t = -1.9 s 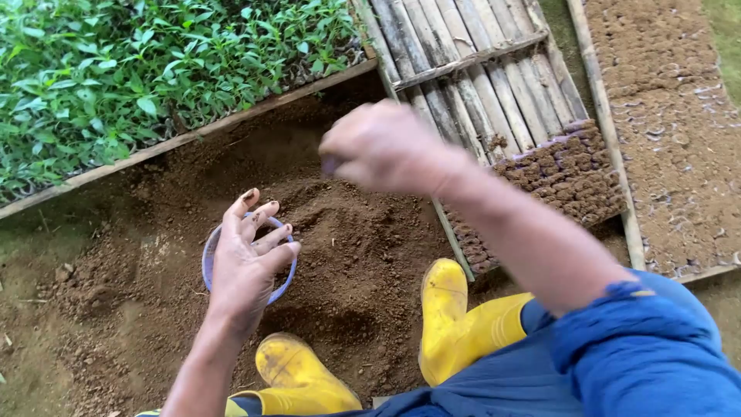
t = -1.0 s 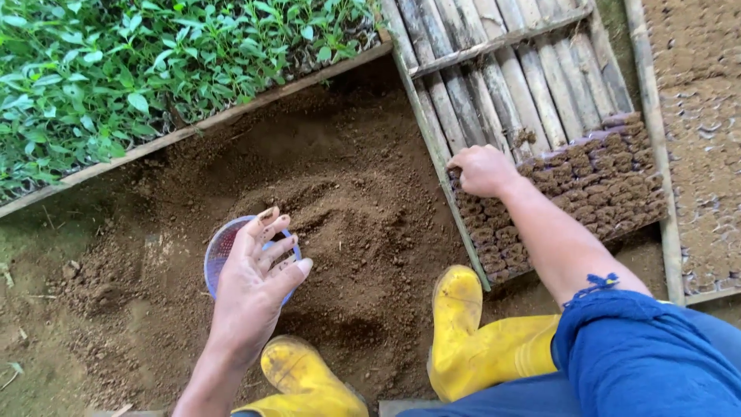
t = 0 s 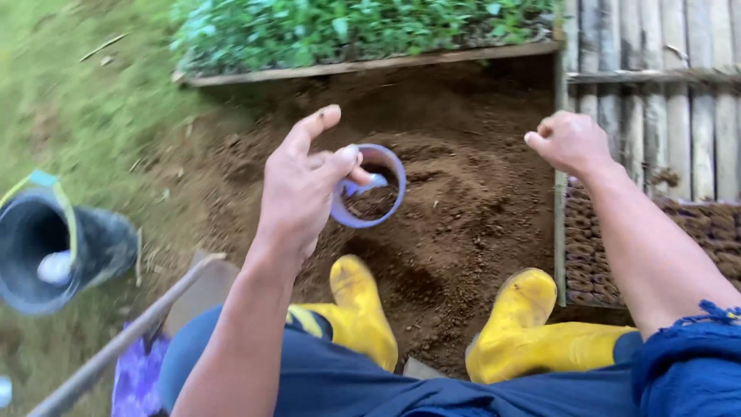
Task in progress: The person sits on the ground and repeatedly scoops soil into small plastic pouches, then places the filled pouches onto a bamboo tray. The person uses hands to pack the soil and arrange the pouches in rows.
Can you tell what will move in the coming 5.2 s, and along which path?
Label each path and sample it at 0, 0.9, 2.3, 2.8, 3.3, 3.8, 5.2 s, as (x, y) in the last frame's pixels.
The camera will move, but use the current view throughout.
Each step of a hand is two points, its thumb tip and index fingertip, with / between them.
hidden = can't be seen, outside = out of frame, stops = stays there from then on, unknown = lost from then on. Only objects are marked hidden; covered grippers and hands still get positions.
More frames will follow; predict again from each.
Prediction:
small translucent purple plastic pouch: hidden (353, 179) (354, 180) (354, 174) (365, 175) (361, 176) (348, 152)
left hand: (355, 149)/(339, 113) (287, 147)/(260, 112) (341, 195)/(344, 195) (351, 169)/(356, 167) (358, 171)/(366, 174) (355, 161)/(363, 179) (330, 147)/(344, 157)
right hand: (529, 136)/(540, 146) (360, 178)/(362, 170) (371, 173)/(372, 180) (358, 167)/(356, 175) (360, 157)/(363, 168) (356, 154)/(361, 178) (353, 161)/(357, 168)

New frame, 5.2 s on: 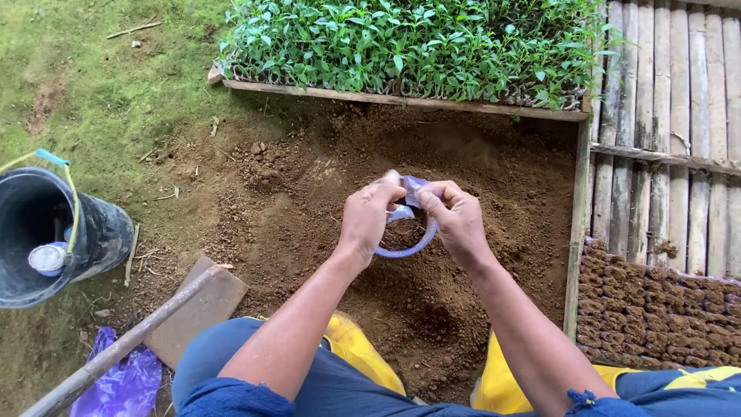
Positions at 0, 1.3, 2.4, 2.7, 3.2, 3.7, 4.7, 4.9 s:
small translucent purple plastic pouch: (413, 190) (425, 203) (418, 198) (416, 201) (423, 202) (409, 205) (427, 227) (434, 237)
left hand: (402, 183)/(410, 194) (418, 201)/(422, 189) (414, 207)/(409, 199) (411, 203)/(415, 201) (421, 211)/(421, 191) (408, 214)/(410, 195) (413, 241)/(430, 233) (424, 245)/(438, 241)
right hand: (415, 198)/(416, 205) (420, 191)/(418, 196) (428, 189)/(425, 192) (421, 193)/(418, 198) (429, 194)/(425, 196) (452, 225)/(453, 222) (486, 196)/(483, 216) (494, 173)/(485, 204)

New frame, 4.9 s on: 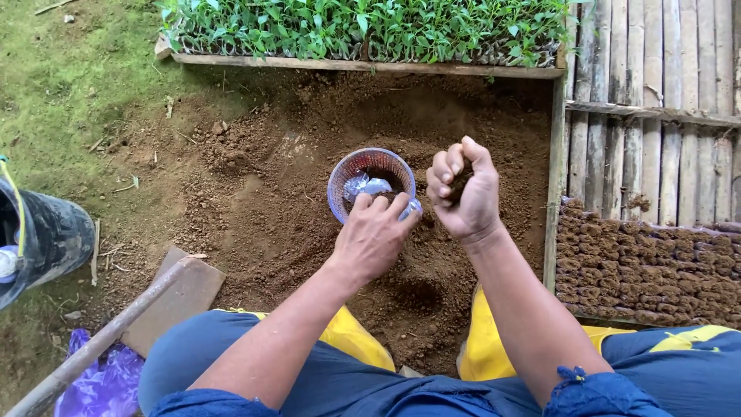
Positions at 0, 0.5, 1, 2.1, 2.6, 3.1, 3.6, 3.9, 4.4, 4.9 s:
small translucent purple plastic pouch: (410, 208) (422, 210) (420, 210) (406, 189) (433, 200) (385, 212) (391, 196) (390, 186) (403, 181) (421, 204)
left hand: (399, 218)/(414, 213) (403, 238)/(418, 223) (404, 236)/(421, 220) (407, 220)/(404, 175) (459, 210)/(463, 181) (409, 228)/(399, 198) (416, 214)/(406, 187) (409, 205)/(403, 175) (421, 201)/(414, 170) (428, 222)/(435, 192)
right hand: (466, 137)/(459, 171) (444, 165)/(445, 193) (445, 178)/(442, 203) (405, 193)/(396, 175) (440, 209)/(434, 186) (409, 205)/(403, 200) (463, 154)/(464, 171) (455, 210)/(452, 202) (423, 241)/(422, 256) (519, 124)/(515, 160)

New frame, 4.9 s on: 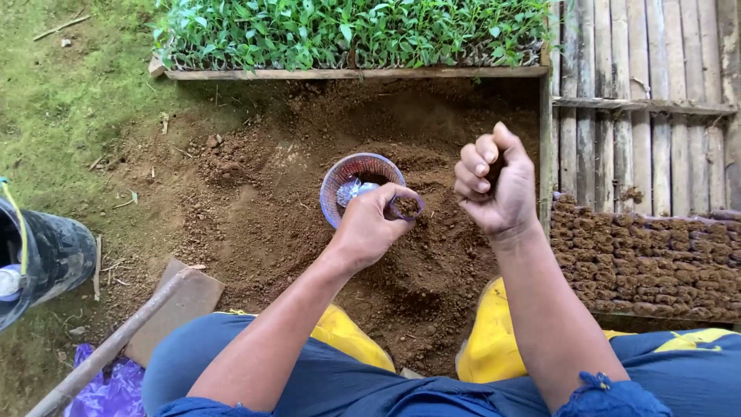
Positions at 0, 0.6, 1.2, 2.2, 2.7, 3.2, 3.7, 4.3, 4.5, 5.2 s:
small translucent purple plastic pouch: (405, 206) (419, 223) (426, 225) (416, 208) (411, 210) (419, 210) (431, 224) (418, 205) (413, 200) (408, 200)
left hand: (412, 224)/(418, 194) (429, 240)/(433, 222) (438, 246)/(441, 215) (429, 230)/(430, 194) (429, 228)/(430, 200) (432, 232)/(431, 198) (441, 247)/(444, 214) (436, 234)/(434, 196) (431, 223)/(430, 180) (429, 225)/(423, 185)
right hand: (496, 124)/(493, 159) (466, 136)/(450, 181) (474, 141)/(451, 188) (455, 176)/(440, 163) (411, 221)/(397, 211) (519, 133)/(495, 181) (484, 140)/(470, 206) (472, 170)/(412, 171) (451, 194)/(402, 177) (446, 198)/(403, 195)

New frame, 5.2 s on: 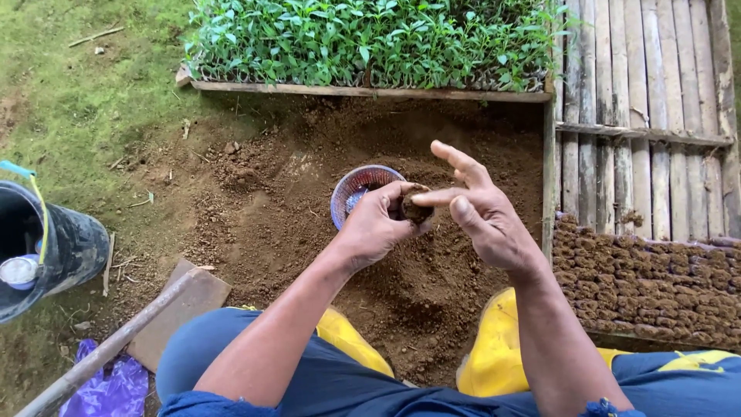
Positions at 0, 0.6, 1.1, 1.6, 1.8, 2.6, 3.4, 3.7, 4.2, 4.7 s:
small translucent purple plastic pouch: (417, 205) (419, 208) (426, 207) (430, 216) (429, 218) (483, 226) (626, 200) (598, 217) (581, 224) (580, 225)
left hand: (436, 229)/(431, 192) (437, 227)/(433, 192) (435, 231)/(426, 186) (446, 241)/(443, 212) (448, 241)/(445, 210) (493, 253)/(499, 176) (422, 229)/(399, 185) (407, 235)/(392, 197) (406, 228)/(393, 188) (404, 232)/(389, 191)
right hand: (454, 199)/(414, 198) (452, 203)/(414, 192) (430, 223)/(424, 181) (438, 229)/(425, 200) (458, 223)/(430, 189) (496, 249)/(491, 211) (619, 204)/(617, 206) (593, 219)/(593, 216) (593, 224)/(575, 217) (581, 224)/(572, 217)

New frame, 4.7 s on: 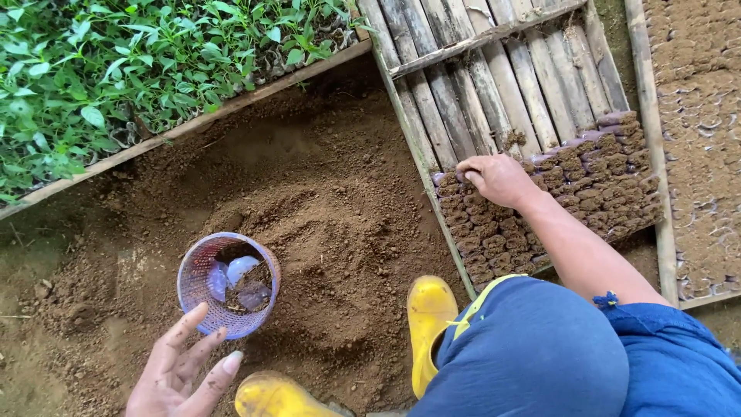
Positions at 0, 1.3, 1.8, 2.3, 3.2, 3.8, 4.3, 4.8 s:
small translucent purple plastic pouch: (254, 294) (254, 294) (254, 294) (254, 294) (175, 282) (137, 358) (169, 379) (137, 401)
left hand: (236, 361)/(202, 310) (227, 369)/(197, 320) (154, 383)/(119, 328) (66, 387)/(2, 340) (76, 363)/(48, 324) (153, 336)/(162, 328) (146, 350)/(184, 365) (126, 382)/(157, 383)
right hand: (466, 178)/(455, 172) (464, 178)/(454, 169) (443, 183)/(430, 145) (233, 270)/(225, 275) (187, 272)/(190, 272) (134, 343)/(144, 319) (172, 325)/(207, 352) (148, 346)/(185, 371)

